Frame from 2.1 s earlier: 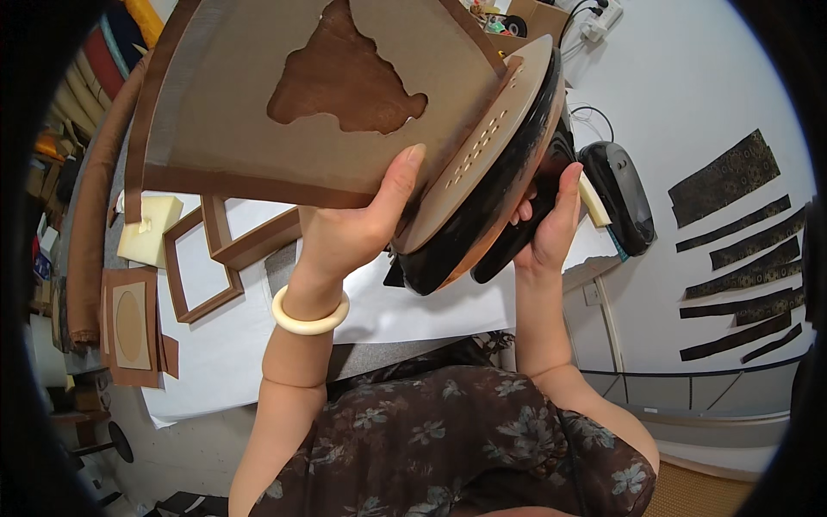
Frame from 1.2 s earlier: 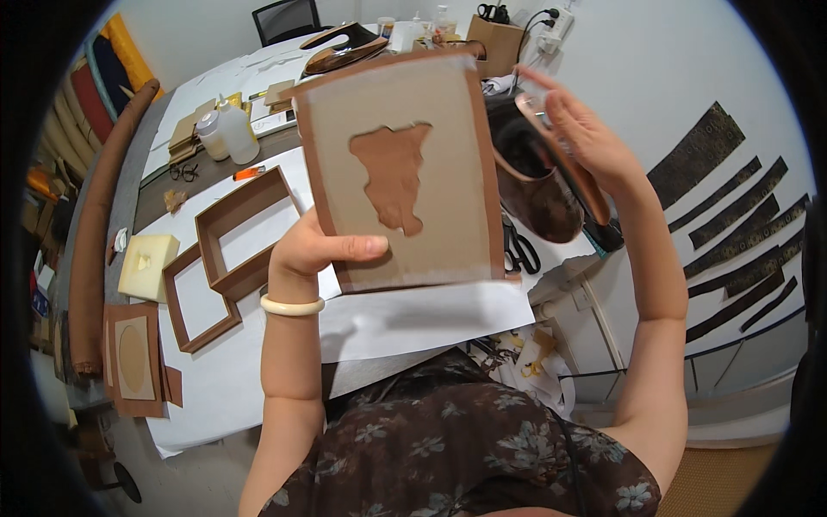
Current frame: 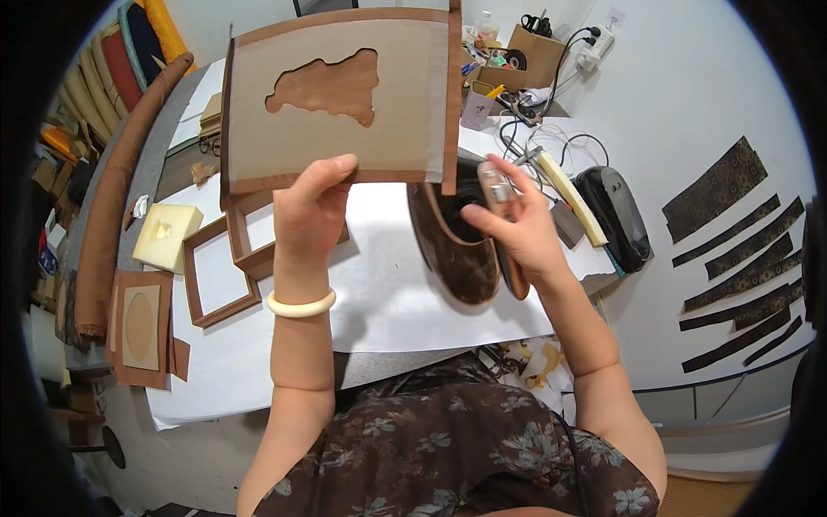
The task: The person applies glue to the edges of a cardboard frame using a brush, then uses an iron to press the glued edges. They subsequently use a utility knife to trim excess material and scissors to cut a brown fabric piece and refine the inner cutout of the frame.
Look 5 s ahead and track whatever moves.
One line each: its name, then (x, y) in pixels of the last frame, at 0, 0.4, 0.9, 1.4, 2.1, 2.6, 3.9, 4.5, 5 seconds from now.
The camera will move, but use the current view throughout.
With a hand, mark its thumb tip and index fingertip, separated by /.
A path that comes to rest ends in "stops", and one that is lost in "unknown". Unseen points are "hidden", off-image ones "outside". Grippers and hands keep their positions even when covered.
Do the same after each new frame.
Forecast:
cardboard panel covered in brown fabric: (339, 98) (395, 124) (413, 129) (390, 125) (385, 123) (376, 121) (385, 130) (432, 213) (409, 236)
black and copper clothes iron: (465, 233) (520, 185) (498, 200) (502, 199) (504, 193) (523, 182) (516, 193) (645, 186) (628, 200)
left hand: (333, 163)/(336, 156) (349, 165)/(357, 162) (410, 162)/(404, 142) (411, 182)/(403, 154) (438, 190)/(420, 151) (432, 191)/(418, 162) (437, 192)/(426, 179) (426, 230)/(420, 227) (397, 250)/(388, 266)
right hand: (474, 207)/(489, 158) (579, 165)/(548, 161) (571, 182)/(530, 179) (573, 187)/(534, 184) (578, 189)/(535, 182) (605, 202)/(558, 193) (603, 200)/(567, 194) (664, 169)/(665, 170) (594, 123)/(594, 114)

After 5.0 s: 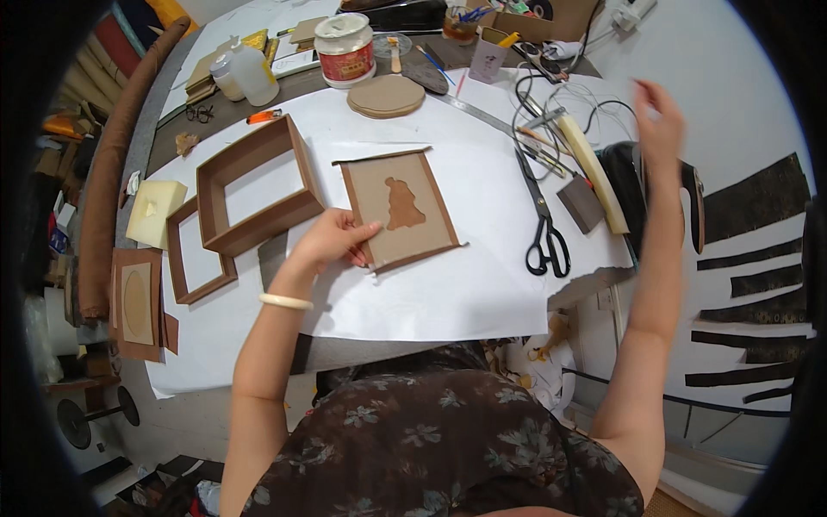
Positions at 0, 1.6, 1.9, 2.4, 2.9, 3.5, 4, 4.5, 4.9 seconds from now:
mini iron with yellow handle: (507, 41) hidden (539, 195) (504, 249) (514, 219) (497, 243) (492, 227) (479, 236) (469, 244)
left hand: (383, 223)/(373, 240) (395, 271)/(398, 247) (400, 280)/(389, 252) (400, 275)/(391, 240) (399, 274)/(391, 233) (394, 272)/(379, 261) (394, 271)/(377, 265) (387, 267)/(375, 266) (388, 266)/(377, 266)
right hand: (637, 95)/(637, 84) (618, 9)/(618, 15) (559, 200)/(558, 184) (520, 251)/(524, 243) (531, 221)/(536, 219) (513, 242)/(519, 237) (507, 226)/(514, 221) (494, 236)/(503, 233) (483, 244)/(491, 240)

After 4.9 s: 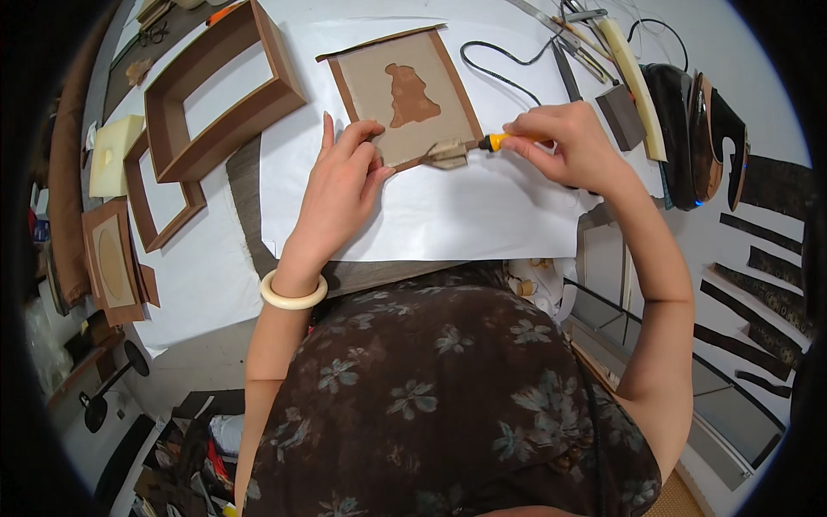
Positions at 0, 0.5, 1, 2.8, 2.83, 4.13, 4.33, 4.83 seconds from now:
cardboard panel covered in brown fabric: (404, 98) (403, 100) (402, 101) (403, 101) (402, 99) (378, 25) (400, 61) (383, 63)
mini iron with yellow handle: (491, 142) (461, 153) (442, 167) (462, 177) (466, 174) (632, 84) (631, 68) (587, 25)
left hand: (387, 169)/(372, 171) (372, 160)/(376, 151) (347, 160)/(377, 133) (377, 166)/(377, 144) (380, 168)/(377, 144) (291, 1)/outside (272, 21)/(294, 11) (253, 66)/(262, 49)
right hand: (511, 144)/(520, 140) (483, 156)/(494, 150) (462, 170)/(482, 168) (482, 187)/(490, 182) (489, 182)/(497, 177) (635, 104)/(619, 98) (615, 86)/(603, 80) (515, 60)/(555, 40)

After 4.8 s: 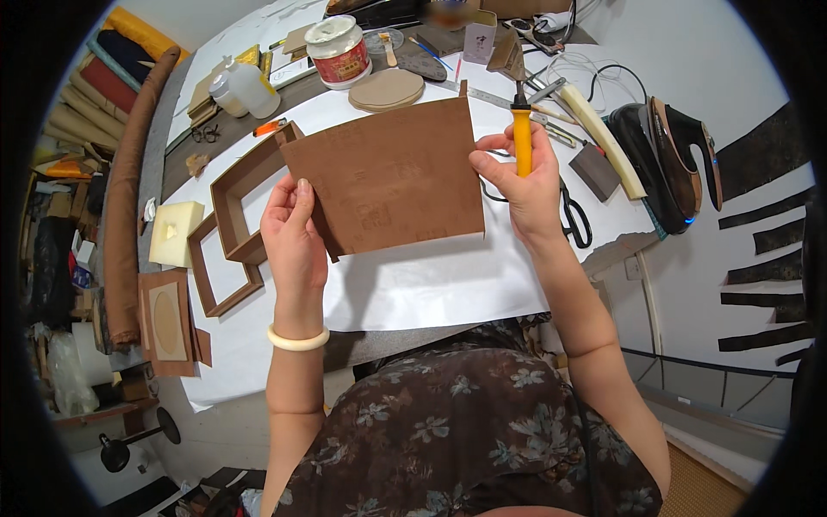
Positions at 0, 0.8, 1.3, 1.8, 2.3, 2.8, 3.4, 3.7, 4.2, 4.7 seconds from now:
cardboard panel covered in brown fabric: (390, 177) (436, 179) (421, 225) stops
mini iron with yellow handle: (521, 111) (509, 204) (531, 230) (493, 264) (479, 261) (458, 271) (447, 279) (444, 283) (460, 275) (440, 289)
left hand: (305, 180)/(308, 168) (407, 182)/(421, 179) (392, 258)/(377, 234) (413, 293)/(395, 281) (405, 284)/(391, 287) (400, 278)/(394, 276) (388, 268)/(399, 259) (385, 268)/(403, 252) stops
right hand: (475, 158)/(504, 132) (495, 211)/(509, 202) (542, 240)/(545, 229) (507, 267)/(511, 257) (493, 266)/(496, 258) (472, 276)/(483, 267) (465, 282)/(468, 274) (458, 290)/(472, 284) (471, 280)/(483, 274) (454, 296)/(469, 294)

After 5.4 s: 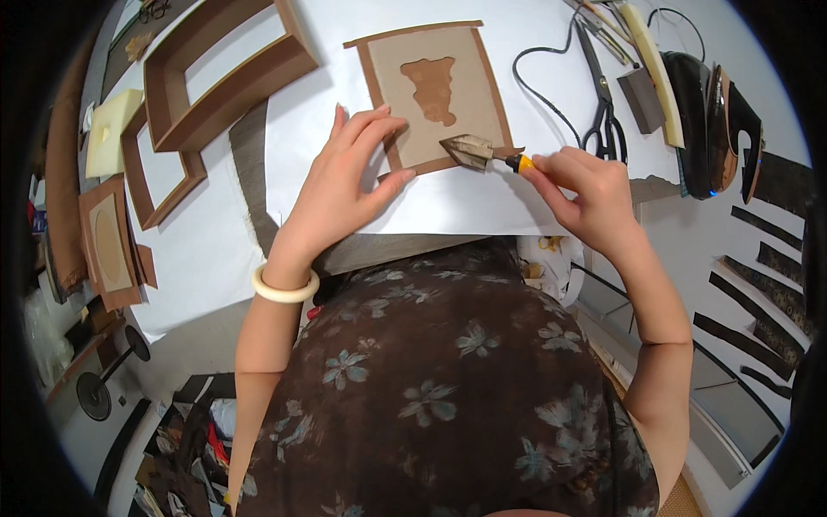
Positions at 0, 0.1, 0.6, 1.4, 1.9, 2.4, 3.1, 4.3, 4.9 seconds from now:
mini iron with yellow handle: (517, 163) (533, 180) (574, 171) (581, 140) (590, 139) (601, 142) (518, 193) outside (529, 15)
left hand: (407, 169)/(405, 128) (417, 178)/(409, 124) (413, 179)/(408, 122) (415, 179)/(406, 123) (417, 181)/(404, 123) (417, 179)/(411, 128) (378, 157)/(407, 124) (479, 161)/(486, 127) (473, 178)/(478, 138)
right hand: (530, 179)/(541, 177) (545, 187)/(556, 183) (574, 182)/(584, 179) (575, 152)/(584, 148) (579, 148)/(590, 146) (593, 152)/(601, 149) (526, 206)/(533, 206) outside (540, 37)/(539, 34)

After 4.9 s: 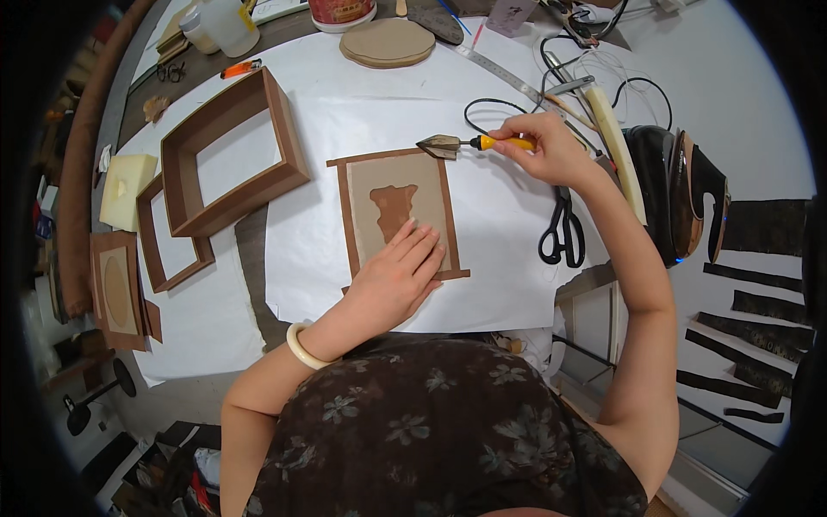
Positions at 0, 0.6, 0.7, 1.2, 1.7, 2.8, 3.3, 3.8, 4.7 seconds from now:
cardboard panel covered in brown fabric: (398, 217) (399, 219) (398, 218) (399, 218) (401, 217) (390, 152) (418, 226) (377, 215) (351, 258)
mini iron with yellow handle: (482, 142) (484, 154) (489, 138) (413, 145) (380, 162) outside stops
large black scissors: (562, 213) (562, 213) (562, 213) (562, 213) (562, 213) (562, 213) (563, 203) (566, 203) (466, 253)
left hand: (439, 283)/(443, 248) (441, 283)/(442, 250) (441, 284)/(443, 250) (440, 282)/(445, 249) (442, 281)/(445, 247) (319, 134)/(326, 121) (369, 107)/(369, 132) (367, 119)/(336, 137) (325, 135)/(318, 143)
right hand: (500, 148)/(501, 143) (503, 153)/(506, 148) (508, 140)/(510, 137) (441, 147)/(448, 141) (406, 156)/(413, 147) outside (566, 233)/(577, 227) (570, 236)/(583, 223) (485, 321)/(482, 277)

